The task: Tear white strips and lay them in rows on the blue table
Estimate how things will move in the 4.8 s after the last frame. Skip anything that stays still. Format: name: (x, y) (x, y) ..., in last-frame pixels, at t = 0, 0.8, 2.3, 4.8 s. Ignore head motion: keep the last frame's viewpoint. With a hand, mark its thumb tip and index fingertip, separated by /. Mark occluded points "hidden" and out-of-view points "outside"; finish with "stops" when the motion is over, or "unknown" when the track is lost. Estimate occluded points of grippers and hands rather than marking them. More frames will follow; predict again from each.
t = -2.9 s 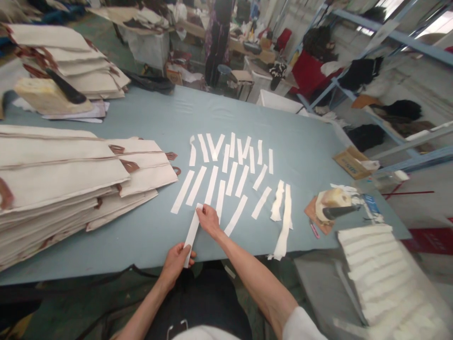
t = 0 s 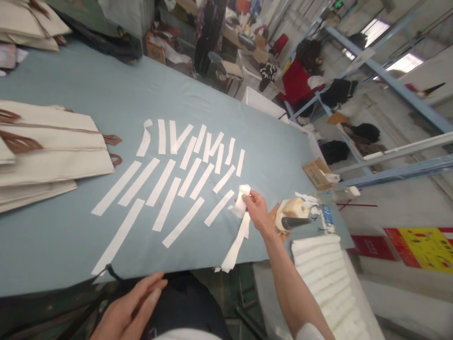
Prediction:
bundle of white strips: (241, 200) outside outside hidden
right hand: (242, 194)/(238, 194) outside/(9, 281) unknown

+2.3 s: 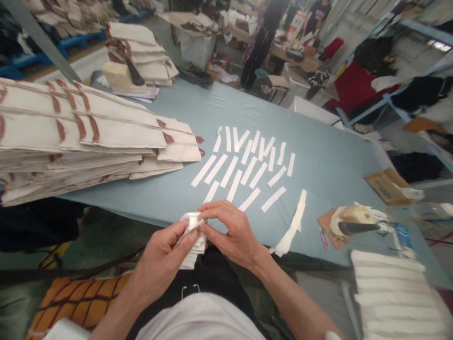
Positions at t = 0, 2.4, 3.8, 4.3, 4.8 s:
bundle of white strips: (193, 239) hidden hidden (229, 237) (237, 231)
white fabric strip: hidden (307, 188) (278, 216) (274, 222) (276, 220)
right hand: (199, 226)/(196, 225) (326, 179)/(323, 181) (290, 212)/(284, 212) (277, 200)/(280, 197) (285, 197)/(288, 190)

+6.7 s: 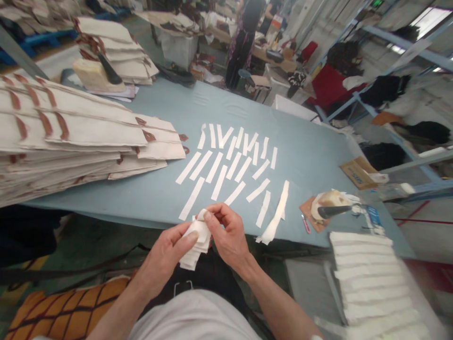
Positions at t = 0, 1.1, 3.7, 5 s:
bundle of white strips: (196, 242) (219, 231) hidden hidden
white fabric strip: hidden (225, 206) (296, 164) (281, 167)
left hand: (197, 231)/(206, 235) (220, 225)/(216, 243) unknown
right hand: (204, 214)/(202, 219) (224, 203)/(220, 210) (309, 155)/(308, 156) (283, 171)/(284, 169)

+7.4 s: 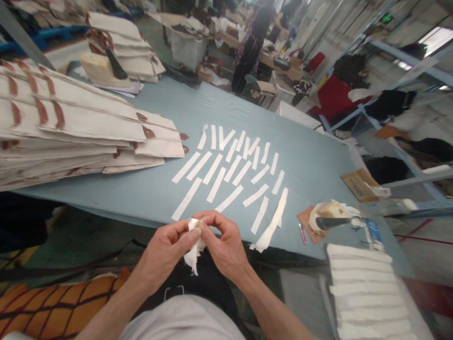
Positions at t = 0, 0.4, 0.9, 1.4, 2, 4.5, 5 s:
bundle of white strips: (194, 245) (200, 239) (208, 241) (197, 230) (199, 225) (208, 231) (202, 231)
white fabric strip: hidden hidden (218, 186) (201, 188) (206, 172) (278, 184) (266, 196)
left hand: (200, 229)/(205, 235) (204, 235)/(203, 246) (212, 236)/(214, 245) unknown
right hand: (197, 224)/(198, 233) (203, 211)/(203, 220) (210, 197)/(209, 204) (196, 196)/(197, 202) (200, 186)/(202, 193) (287, 188)/(284, 193) (266, 206)/(262, 209)

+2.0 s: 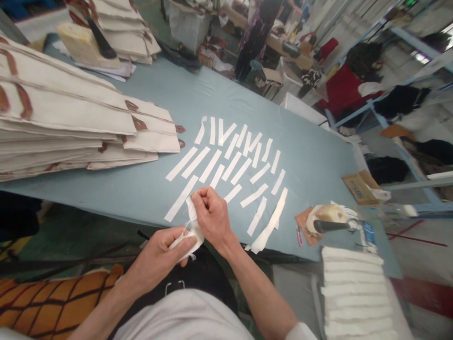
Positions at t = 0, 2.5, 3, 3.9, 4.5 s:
bundle of white strips: (190, 241) (200, 245) (195, 242) (176, 246) (155, 259)
white fabric strip: (191, 211) (273, 198) (258, 211) (238, 219) (238, 219)
left hand: (195, 236)/(183, 258) (206, 242)/(198, 260) (195, 241)/(188, 258) (181, 236)/(189, 239) (159, 254)/(175, 236)
right hand: (193, 195)/(194, 203) (288, 193)/(284, 197) (264, 210)/(260, 212) (237, 227)/(235, 225) (168, 258)/(152, 249)

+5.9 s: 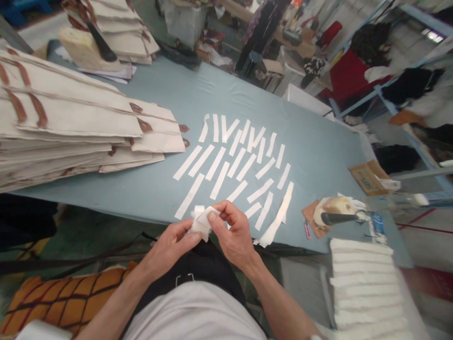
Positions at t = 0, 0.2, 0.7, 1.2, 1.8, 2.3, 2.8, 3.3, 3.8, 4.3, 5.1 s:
bundle of white strips: (199, 225) (202, 229) (208, 209) (215, 217) (239, 243) (228, 242) (221, 232) (213, 230) (207, 233) (202, 238) (185, 248)
white fabric strip: (207, 216) (210, 213) (235, 196) (243, 190) (279, 188) (289, 183) (291, 179) (268, 186) (249, 199) (234, 208) (231, 216)
left hand: (202, 233)/(210, 232) (206, 223)/(207, 236) (207, 224)/(208, 233) (216, 220)/(217, 231) (238, 246)/(224, 266) (227, 252)/(215, 265) (226, 228)/(219, 240) (218, 221)/(215, 228) (211, 223)/(208, 230) (205, 227)/(204, 233) (188, 227)/(195, 237)
right hand: (208, 213)/(208, 219) (214, 208)/(213, 215) (256, 185)/(248, 193) (264, 177)/(258, 182) (295, 167)/(290, 175) (313, 168)/(309, 174) (304, 168)/(299, 174) (281, 178)/(277, 182) (256, 198)/(253, 200) (227, 215)/(226, 214) (226, 223)/(223, 218)

